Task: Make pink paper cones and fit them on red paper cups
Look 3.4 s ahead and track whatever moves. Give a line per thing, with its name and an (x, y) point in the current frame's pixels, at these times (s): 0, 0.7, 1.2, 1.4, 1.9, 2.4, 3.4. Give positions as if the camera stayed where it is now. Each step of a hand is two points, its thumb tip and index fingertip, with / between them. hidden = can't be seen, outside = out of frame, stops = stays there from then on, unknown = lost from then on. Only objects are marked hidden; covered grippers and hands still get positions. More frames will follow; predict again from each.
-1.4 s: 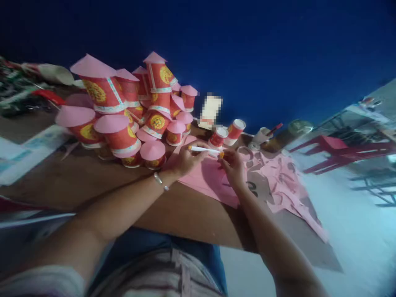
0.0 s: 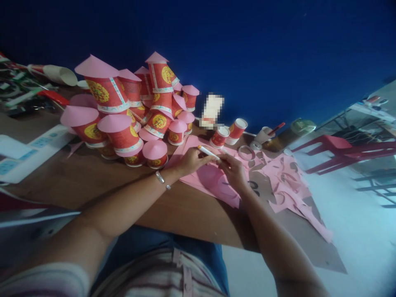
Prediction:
white and orange pen-shaped tool: (209, 153) (216, 152) (221, 152) stops
pink paper piece: (214, 177) (214, 177) (214, 177) (214, 177) (216, 180) (253, 176) (235, 177)
left hand: (216, 158)/(215, 155) (205, 167)/(202, 156) (202, 167)/(203, 158) (204, 160)/(204, 156) (199, 151)/(202, 149) (213, 149)/(214, 149) (213, 156)/(210, 155)
right hand: (217, 160)/(215, 159) (225, 154)/(222, 153) (225, 156)/(223, 153) (221, 164)/(219, 160) (229, 171)/(225, 174) (276, 152)/(272, 145) (245, 148)/(242, 141)

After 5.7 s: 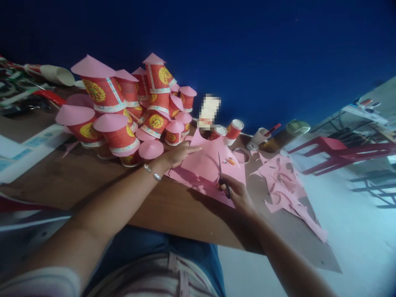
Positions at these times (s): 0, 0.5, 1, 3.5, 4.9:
pink paper piece: (205, 158) (209, 155) (212, 151) hidden (210, 152)
black-handled scissors: (222, 177) (227, 174) (230, 173) (226, 174) (227, 174)
right hand: (219, 183)/(218, 187) (224, 182)/(222, 187) (227, 178)/(223, 183) (222, 179)/(218, 174) (224, 179)/(219, 177)

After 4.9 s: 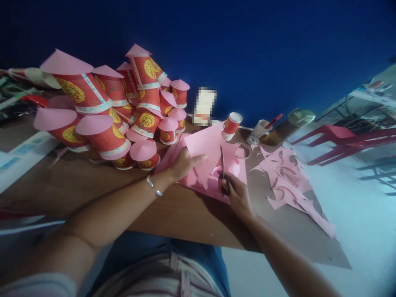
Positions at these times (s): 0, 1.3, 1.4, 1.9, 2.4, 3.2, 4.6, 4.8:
left hand: (209, 157)/(208, 146) (209, 157)/(210, 148) (209, 157)/(210, 148) (207, 154)/(208, 147) (208, 156)/(208, 149) (207, 156)/(207, 150) (204, 154)/(206, 145) (203, 151)/(206, 141)
right hand: (221, 178)/(217, 175) (221, 176)/(217, 173) (222, 176)/(217, 173) (222, 177)/(218, 178) (222, 177)/(219, 180) (222, 178)/(218, 178) (223, 178)/(220, 183) (222, 177)/(220, 182)

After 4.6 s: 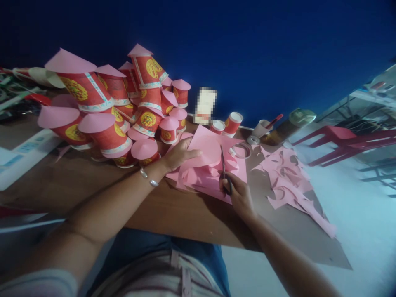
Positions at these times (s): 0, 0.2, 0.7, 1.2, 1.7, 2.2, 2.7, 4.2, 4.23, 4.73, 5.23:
pink paper piece: (204, 148) (204, 146) (214, 151) (216, 147) (205, 145) (205, 149) (205, 149) (205, 148) stops
left hand: (204, 153)/(206, 145) (204, 149)/(206, 140) (219, 171)/(218, 172) (218, 155)/(216, 173) (210, 150)/(202, 163) (212, 157)/(210, 166) (210, 160)/(210, 166) (212, 157)/(208, 166) (212, 156)/(208, 166) (209, 154)/(206, 165) (207, 151)/(205, 163)
right hand: (223, 177)/(221, 182) (222, 176)/(220, 182) (223, 177)/(218, 175) stops

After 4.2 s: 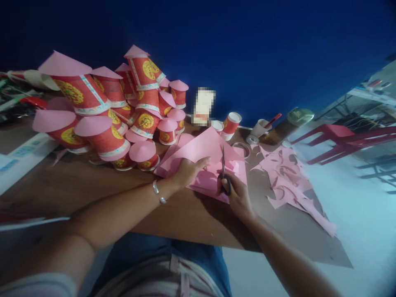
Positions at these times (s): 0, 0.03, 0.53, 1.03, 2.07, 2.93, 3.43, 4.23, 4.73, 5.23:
left hand: (211, 158)/(207, 167) (211, 157)/(207, 167) (208, 155)/(205, 166) (206, 152)/(204, 164) (208, 154)/(195, 161) (206, 152)/(200, 156) unknown
right hand: (223, 177)/(217, 174) (223, 177)/(217, 174) (222, 178)/(216, 176) (222, 178)/(216, 176) (221, 179)/(216, 177) (221, 179)/(219, 187) (218, 180)/(215, 177) (219, 181)/(215, 176) stops

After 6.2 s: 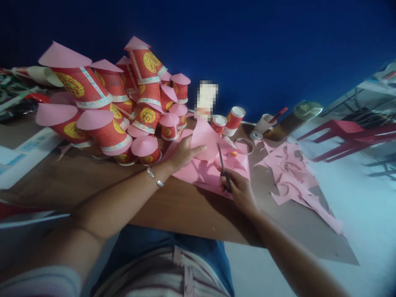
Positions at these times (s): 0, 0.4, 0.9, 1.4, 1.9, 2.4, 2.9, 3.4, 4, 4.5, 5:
pink paper piece: (205, 140) (205, 140) (204, 140) (194, 130) (205, 140) (209, 149) stops
black-handled scissors: (223, 169) (223, 169) (223, 169) (242, 177) (230, 173) (228, 171) stops
left hand: (210, 148)/(208, 142) (211, 149)/(208, 142) (208, 147)/(207, 142) (200, 136)/(193, 130) (207, 149)/(207, 144) (211, 159)/(213, 152) (213, 160)/(214, 154) (214, 161)/(214, 154) (214, 161)/(213, 155) (212, 161)/(212, 156) (210, 161)/(212, 154)
right hand: (220, 176)/(216, 170) (221, 176)/(216, 171) (220, 176)/(217, 170) (250, 196)/(235, 179) (230, 180)/(225, 173) (226, 178)/(222, 169) stops

